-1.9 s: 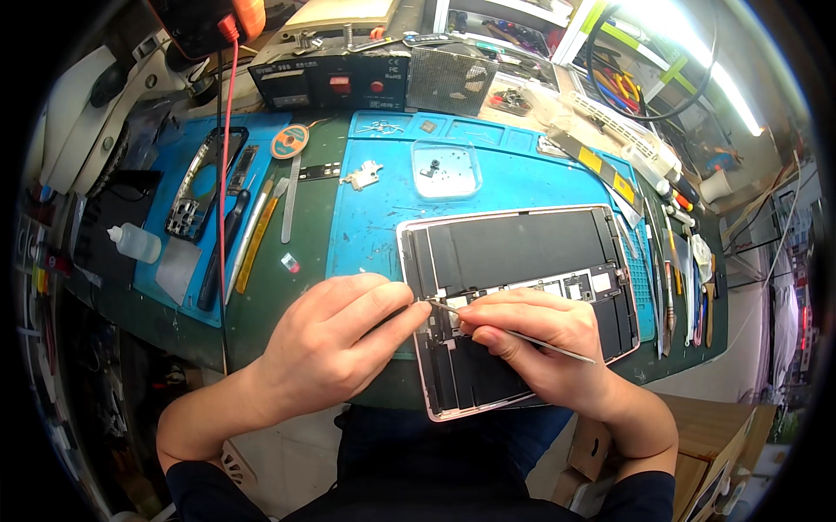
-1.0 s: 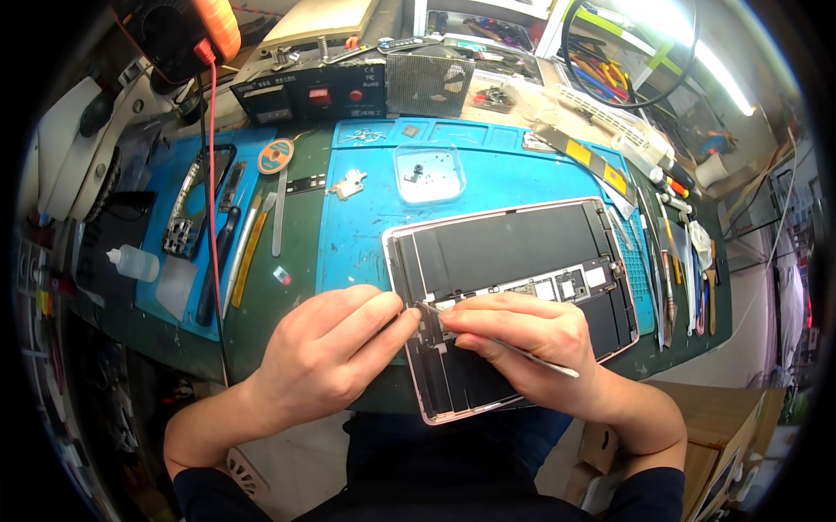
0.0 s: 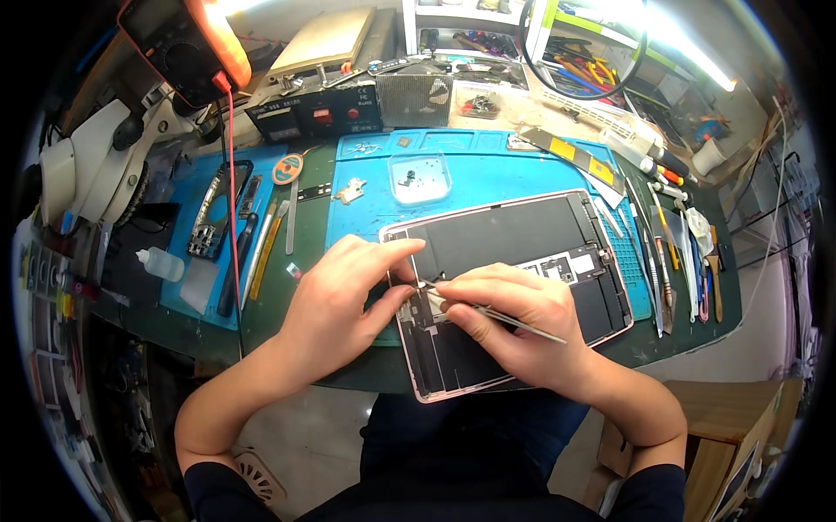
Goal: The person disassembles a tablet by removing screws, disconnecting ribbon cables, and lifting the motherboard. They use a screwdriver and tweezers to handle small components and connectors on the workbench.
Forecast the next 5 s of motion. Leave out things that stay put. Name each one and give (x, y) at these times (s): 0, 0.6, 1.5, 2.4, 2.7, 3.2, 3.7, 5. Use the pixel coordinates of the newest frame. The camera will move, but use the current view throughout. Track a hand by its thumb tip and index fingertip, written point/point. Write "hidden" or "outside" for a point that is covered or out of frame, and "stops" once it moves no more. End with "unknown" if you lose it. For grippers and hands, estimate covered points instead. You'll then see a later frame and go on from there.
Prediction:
metal tweezers: (499, 316) (626, 311) (677, 319) (678, 322) (656, 282) (647, 229) stops
thin metal pry tool: hidden hidden hidden hidden hidden (686, 249) (621, 250) (614, 294)
left hand: (399, 291)/(422, 242) (407, 291)/(420, 249) (395, 297)/(416, 258) (383, 292)/(409, 246) (380, 290)/(407, 245) (377, 299)/(405, 274) (362, 295)/(383, 267) (513, 300)/(547, 256)
right hand: (454, 315)/(445, 287) (600, 299)/(604, 277) (662, 306)/(666, 289) (666, 306)/(671, 289) (663, 291)/(659, 265) (679, 260)/(682, 250) (637, 277)/(637, 257) (647, 317)/(629, 293)

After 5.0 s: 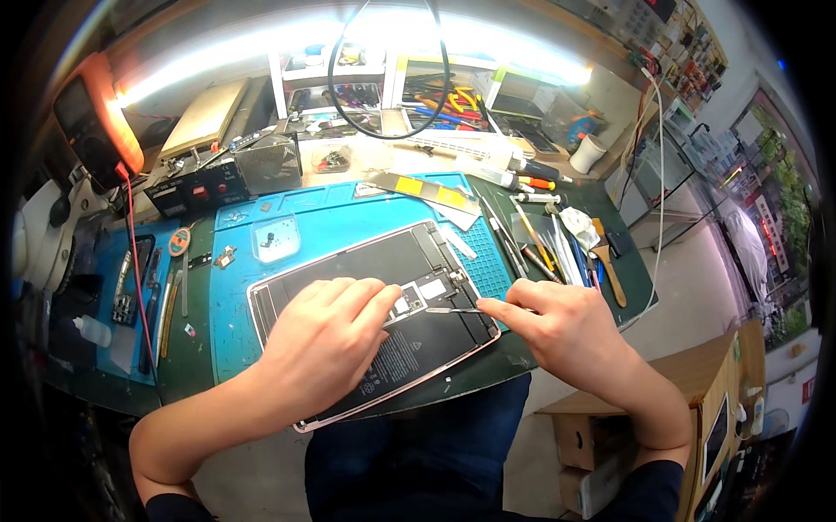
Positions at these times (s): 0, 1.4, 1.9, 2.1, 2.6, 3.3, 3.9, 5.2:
thin metal pry tool: (475, 311) (459, 336) (455, 333) (450, 330) (442, 326) (442, 336) (436, 330) (435, 322)
left hand: (372, 334)/(391, 289) (387, 333)/(391, 285) (386, 327)/(391, 292) (387, 327)/(390, 295) (386, 326)/(387, 293) (380, 335)/(386, 292) (378, 335)/(385, 291) (383, 338)/(365, 265)
right hand: (518, 324)/(490, 306) (492, 369)/(477, 336) (477, 356)/(462, 323) (464, 352)/(452, 318) (454, 348)/(448, 318) (463, 365)/(446, 327) (455, 360)/(439, 320) (458, 360)/(437, 320)

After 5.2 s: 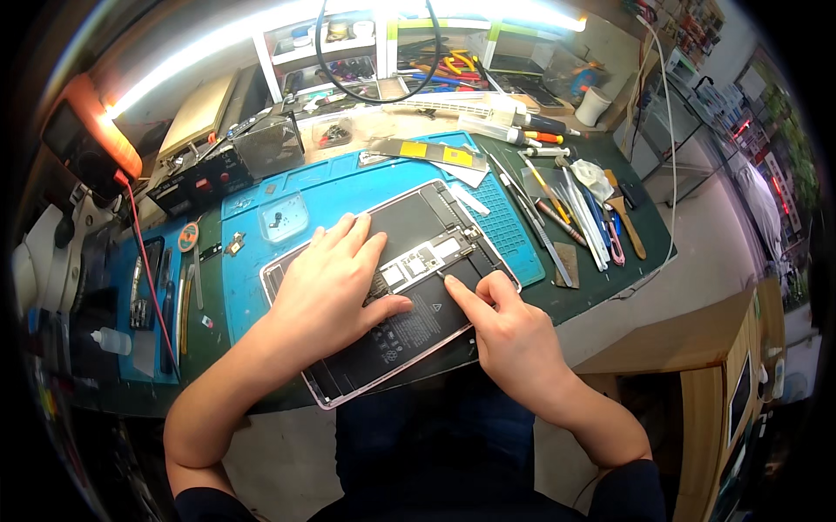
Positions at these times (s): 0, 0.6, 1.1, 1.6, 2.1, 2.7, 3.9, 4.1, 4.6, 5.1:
thin metal pry tool: (452, 284) (438, 284) (427, 294) (431, 298) (416, 298) (416, 308) (403, 312) (398, 312) (387, 307) (404, 312)
left hand: (400, 306)/(375, 233) (399, 307)/(370, 236) (348, 245)/(363, 227) (342, 243)/(365, 225) (343, 240)/(363, 226) (346, 241)/(365, 226) (338, 252)/(366, 224) (337, 251)/(365, 224) (344, 247)/(360, 226) (293, 226)/(312, 214)
right hand: (479, 322)/(453, 282) (468, 322)/(443, 283) (467, 327)/(431, 292) (468, 329)/(435, 296) (446, 327)/(420, 297) (449, 335)/(417, 305) (437, 339)/(402, 309) (431, 340)/(398, 308) (424, 339)/(391, 304) (447, 342)/(406, 310)

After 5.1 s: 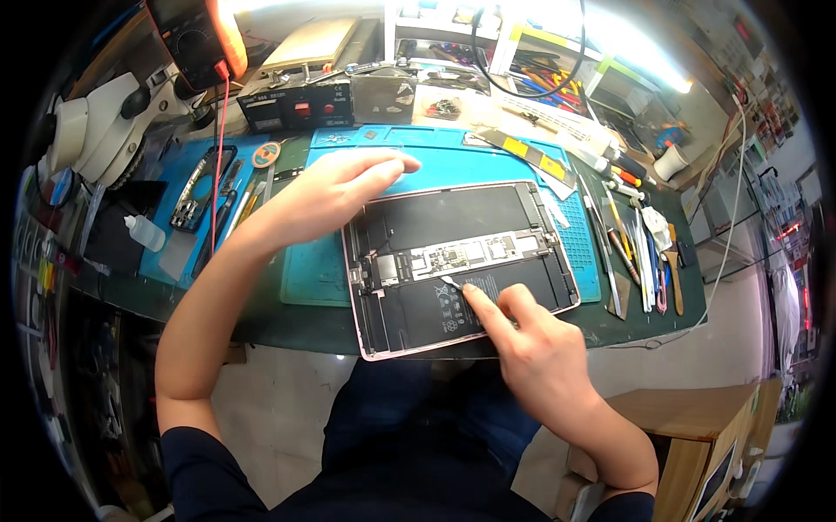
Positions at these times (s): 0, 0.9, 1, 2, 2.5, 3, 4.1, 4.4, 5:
thin metal pry tool: (470, 292) (470, 297) (469, 297) (480, 313) (473, 321) (486, 332) stops
small translucent squeeze bottle: (146, 234) (146, 234) (146, 234) (146, 234) (179, 251) (476, 243) (440, 238) (474, 201) (447, 141)
left hand: (397, 174)/(410, 171) (361, 339)/(361, 228) (361, 339)/(360, 228) (173, 253)/(131, 229) (177, 268)/(155, 234) (367, 311)/(328, 237) (332, 309)/(300, 255) (332, 310)/(303, 257) (372, 325)/(333, 245)
right hand: (501, 333)/(476, 290) (498, 322)/(462, 284) (497, 322)/(462, 284) (494, 341)/(480, 302) (480, 346)/(494, 280) (495, 262)/(467, 215) (478, 249)/(446, 220) (487, 233)/(472, 185) (491, 233)/(494, 184)

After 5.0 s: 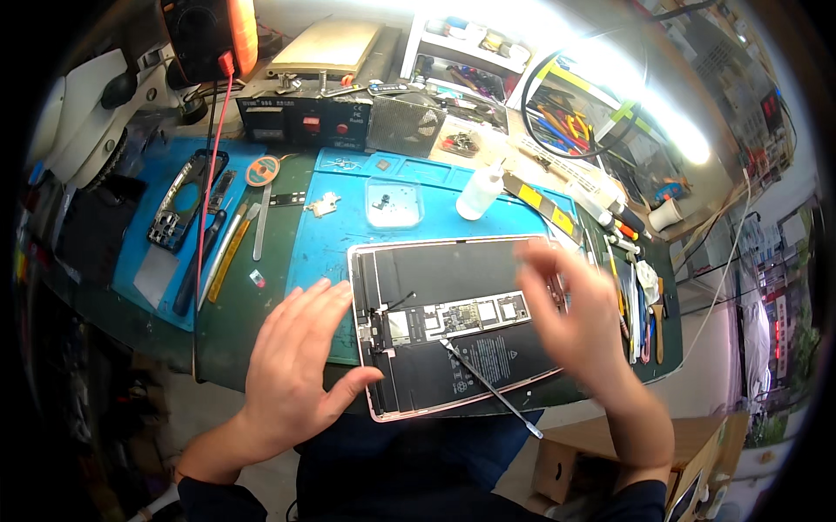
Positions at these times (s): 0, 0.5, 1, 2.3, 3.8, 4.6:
thin metal pry tool: (492, 389) (486, 362) (473, 359) (464, 359) (461, 356) (481, 362)
left hand: (379, 377)/(344, 291) (396, 392)/(359, 293) (384, 434)/(363, 299) (390, 429)/(360, 303) unknown
right hand: (510, 292)/(518, 241) (519, 387)/(489, 352) (500, 383)/(473, 347) (482, 389)/(465, 345) (475, 378)/(466, 342) (487, 386)/(483, 350)

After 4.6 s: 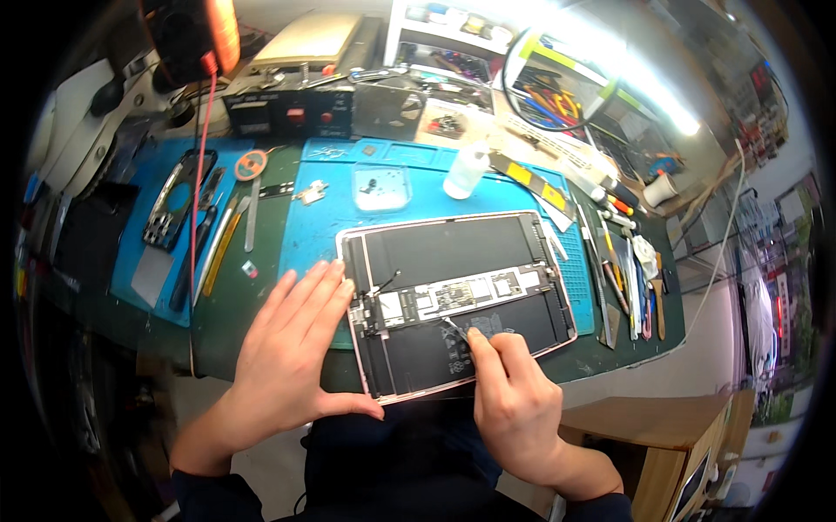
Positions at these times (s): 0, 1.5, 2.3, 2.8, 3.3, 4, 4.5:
thin metal pry tool: (473, 341) (533, 315) stops
left hand: (379, 412)/(346, 286) (512, 322)/(544, 267) (505, 304)/(557, 266) (492, 303)/(552, 269) (491, 300)/(529, 240) (497, 295)/(489, 262) (472, 293)/(460, 259)
right hand: (482, 366)/(475, 329) (534, 339)/(541, 310) stops

